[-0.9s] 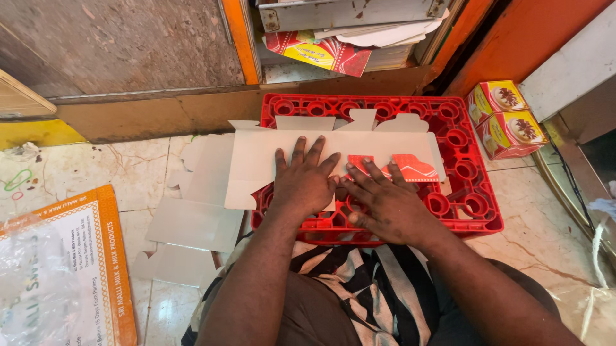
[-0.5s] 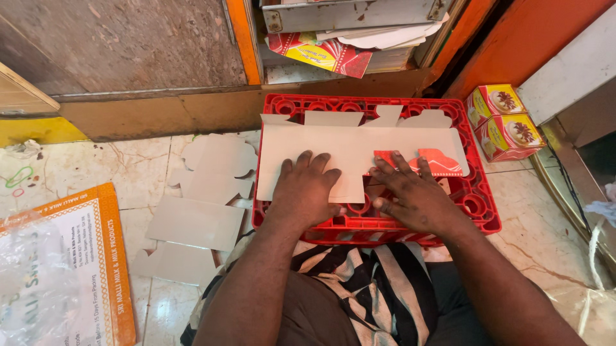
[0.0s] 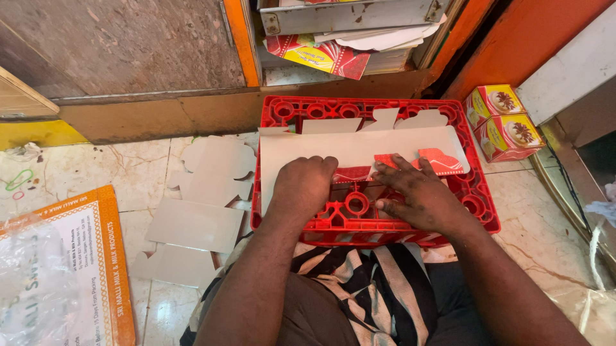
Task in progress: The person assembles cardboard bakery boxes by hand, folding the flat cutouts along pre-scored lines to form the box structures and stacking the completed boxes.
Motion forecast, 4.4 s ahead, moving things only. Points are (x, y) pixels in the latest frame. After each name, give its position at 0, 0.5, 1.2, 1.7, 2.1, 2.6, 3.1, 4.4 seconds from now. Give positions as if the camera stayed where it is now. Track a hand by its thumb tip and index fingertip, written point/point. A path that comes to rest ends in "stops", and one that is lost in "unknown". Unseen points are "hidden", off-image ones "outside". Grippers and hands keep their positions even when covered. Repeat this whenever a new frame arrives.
white and red cardboard box cutout: (364, 151) (367, 146) (373, 146) (406, 140) (408, 140) (408, 141) (405, 141) (386, 135)
left hand: (323, 180)/(324, 172) (341, 179)/(319, 160) (323, 184)/(297, 150) (353, 207)/(337, 172) (341, 183)/(339, 172) (343, 173)/(331, 162) (353, 179)/(353, 177) (345, 183)/(340, 180)
right hand: (379, 209)/(373, 177) (355, 219)/(360, 167) (355, 212)/(355, 175) (372, 202)/(382, 162) (371, 204)/(385, 162) (372, 206)/(386, 164) (378, 201)/(388, 163) (425, 301)/(418, 243)

